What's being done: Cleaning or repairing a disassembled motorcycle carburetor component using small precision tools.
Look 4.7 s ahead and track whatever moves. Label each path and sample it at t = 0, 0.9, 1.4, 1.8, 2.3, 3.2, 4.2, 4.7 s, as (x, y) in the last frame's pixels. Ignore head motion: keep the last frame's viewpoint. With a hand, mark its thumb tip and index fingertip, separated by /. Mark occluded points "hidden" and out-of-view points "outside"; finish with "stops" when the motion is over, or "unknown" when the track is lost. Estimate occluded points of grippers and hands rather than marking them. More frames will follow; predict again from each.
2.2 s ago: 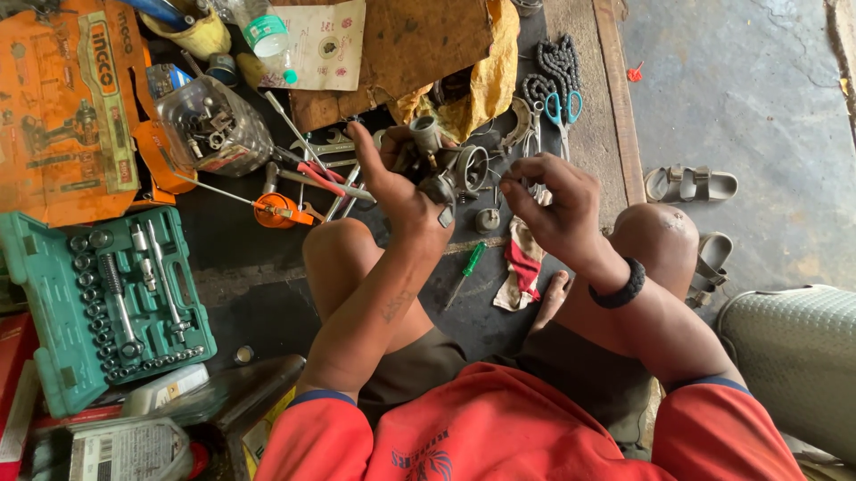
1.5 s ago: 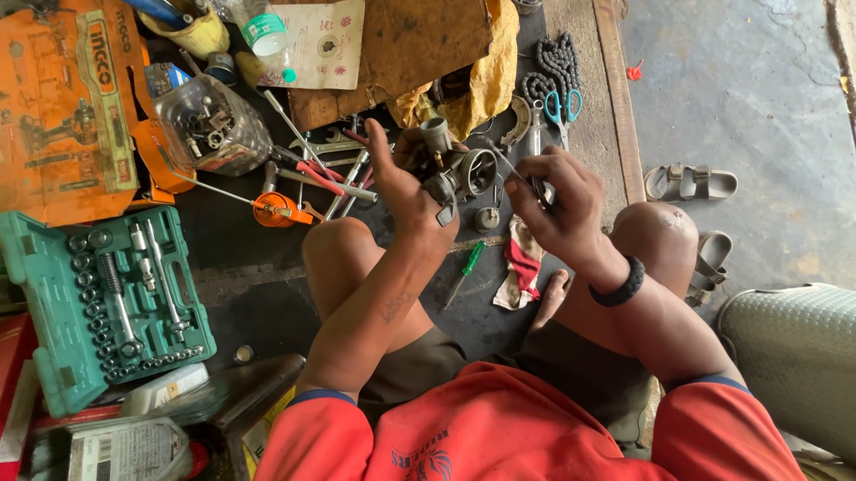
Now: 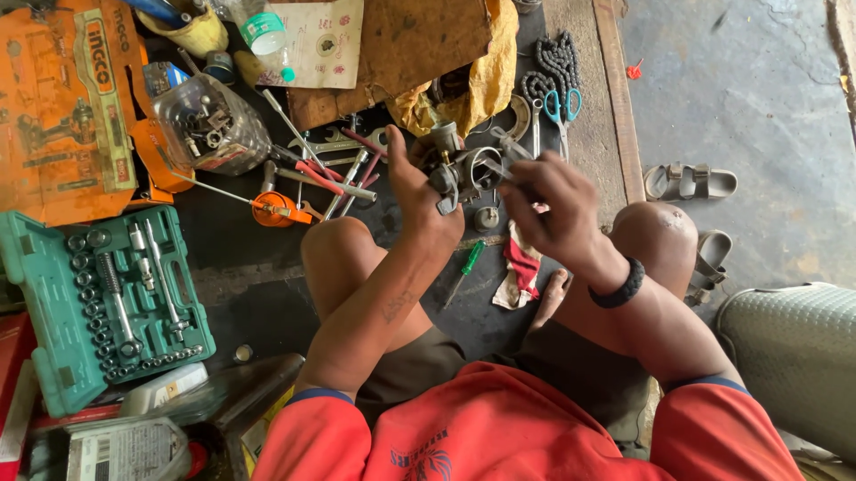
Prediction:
left hand: (386, 129)/(431, 136) (387, 129)/(432, 137) (388, 130)/(436, 137) (386, 127)/(431, 136) (382, 130)/(430, 135) (391, 127)/(436, 133) (396, 126)/(448, 131) (396, 127)/(450, 131)

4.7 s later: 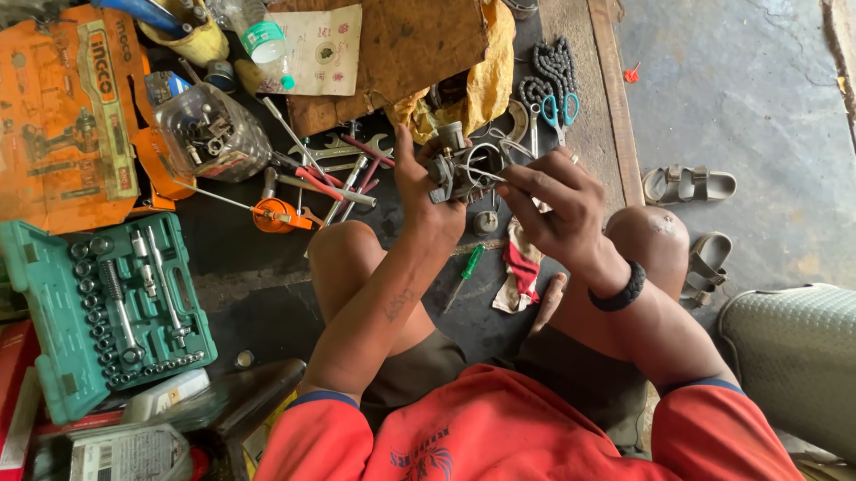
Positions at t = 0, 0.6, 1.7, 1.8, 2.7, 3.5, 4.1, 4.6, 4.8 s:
metal carburetor body: (463, 166) (463, 164) (461, 163) (462, 165) (461, 166) (461, 166) (454, 159) (438, 177) (439, 173)
thin metal scraping tool: (494, 176) (497, 180) (494, 179) (499, 175) (503, 172) (507, 168) (510, 161) (492, 152) (495, 157)
left hand: (394, 130)/(448, 133) (396, 127)/(447, 134) (392, 128)/(444, 133) (393, 129)/(446, 133) (390, 129)/(444, 134) (390, 129)/(439, 137) (377, 128)/(426, 133) (336, 197)/(409, 153) (330, 155)/(404, 144)
right hand: (506, 183)/(511, 171) (505, 183)/(508, 174) (506, 183)/(508, 175) (510, 181)/(512, 174) (515, 178)/(514, 170) (523, 175)/(525, 162) (514, 169)/(519, 159) (497, 176)/(487, 188) (493, 180)/(485, 178)

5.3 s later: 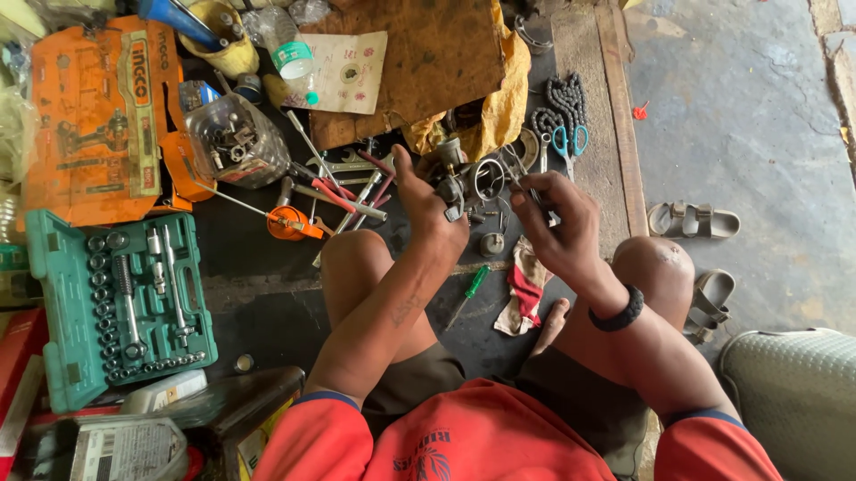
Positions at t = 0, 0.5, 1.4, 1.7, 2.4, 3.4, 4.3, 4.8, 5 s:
thin metal scraping tool: (514, 179) (499, 190) (515, 181) (520, 179) (514, 191) (512, 187) (507, 194) (516, 188) (501, 196)
left hand: (394, 147)/(441, 150) (399, 149)/(442, 154) (409, 151)/(447, 151) (409, 151)/(447, 151) (408, 151)/(446, 150) (407, 145)/(453, 152) stops

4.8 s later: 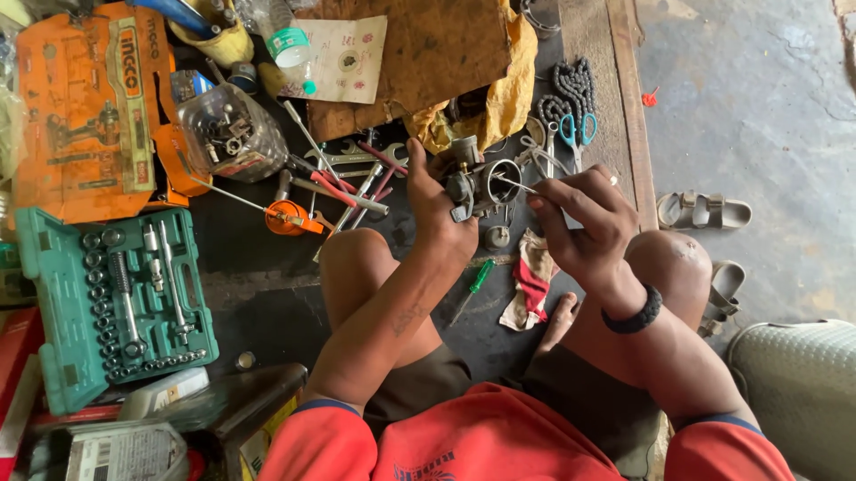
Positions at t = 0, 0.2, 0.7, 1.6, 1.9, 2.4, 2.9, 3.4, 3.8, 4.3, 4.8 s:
metal carburetor body: (480, 180) (479, 178) (477, 179) (465, 167) (464, 162) (465, 170) (465, 168) (463, 167) (461, 169) (461, 168) (447, 169)
thin metal scraping tool: (522, 186) (506, 195) (529, 179) hidden hidden hidden hidden hidden hidden hidden (589, 249)
left hand: (407, 141)/(459, 148) (406, 139)/(458, 148) (403, 139)/(457, 147) (397, 130)/(444, 132) (399, 127)/(444, 129) (401, 133)/(442, 126) (401, 135)/(444, 131) (401, 134)/(448, 128) (400, 136)/(446, 130) (400, 135)/(443, 127) (384, 141)/(427, 136)
right hand: (536, 195)/(536, 187) (529, 198)/(532, 191) (539, 190)/(544, 181) (469, 366)/(479, 332) (471, 372)/(480, 337) (523, 341)/(525, 320) (537, 370)/(535, 354) (545, 408)/(541, 394) (539, 413)/(534, 404) (465, 478)/(456, 465) (521, 366)/(568, 316)

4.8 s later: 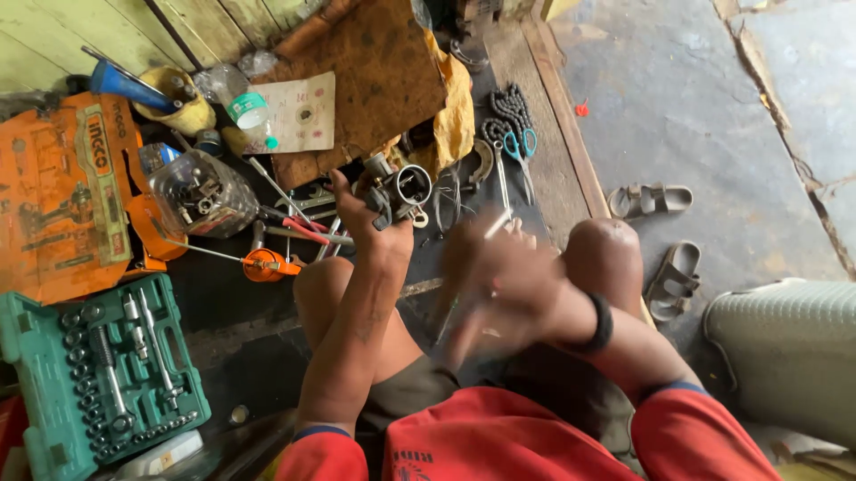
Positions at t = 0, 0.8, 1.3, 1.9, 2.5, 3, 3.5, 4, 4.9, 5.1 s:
metal carburetor body: (393, 188) (407, 182) (420, 188) stops
thin metal scraping tool: (496, 224) (445, 181) (451, 176) (461, 179) (449, 181) (462, 184) (468, 178) (470, 177) (472, 177) (456, 190)
left hand: (330, 172)/(368, 162) (341, 165)/(379, 149) (353, 166)/(397, 165) (355, 164)/(399, 162) (349, 164)/(390, 164) (353, 164)/(396, 159) (354, 163)/(392, 148) (354, 163)/(398, 158) stops
right hand: (461, 340)/(487, 284) (459, 177)/(450, 181) (458, 189)/(459, 181) (463, 189)/(468, 183) (454, 202)/(455, 185) (455, 193)/(467, 195) (461, 192)/(470, 189) (465, 191)/(469, 187) (463, 193)/(471, 189) (459, 197)/(465, 192)

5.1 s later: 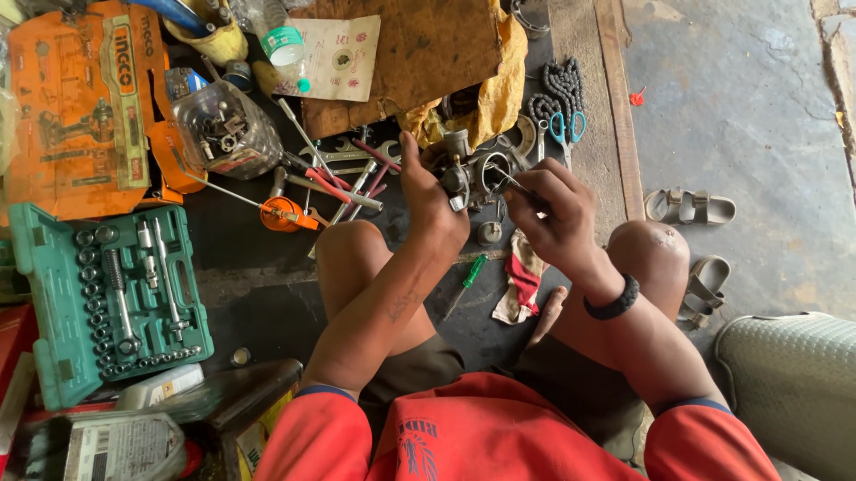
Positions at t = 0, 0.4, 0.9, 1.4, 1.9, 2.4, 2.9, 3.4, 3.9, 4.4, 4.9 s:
thin metal scraping tool: (512, 182) (518, 177) (530, 169) (515, 175) (537, 165) (508, 179) (524, 177) (507, 183) (534, 166) (515, 175) (519, 171)
right hand: (514, 190)/(522, 186) (517, 188)/(524, 186) (524, 183)/(529, 182) (516, 184)/(521, 180) (525, 179)/(533, 175) (513, 187)/(520, 184) (519, 185)/(524, 174) (511, 191)/(517, 181) (534, 180)/(529, 174) (520, 182)/(521, 175) (518, 186)/(523, 175)

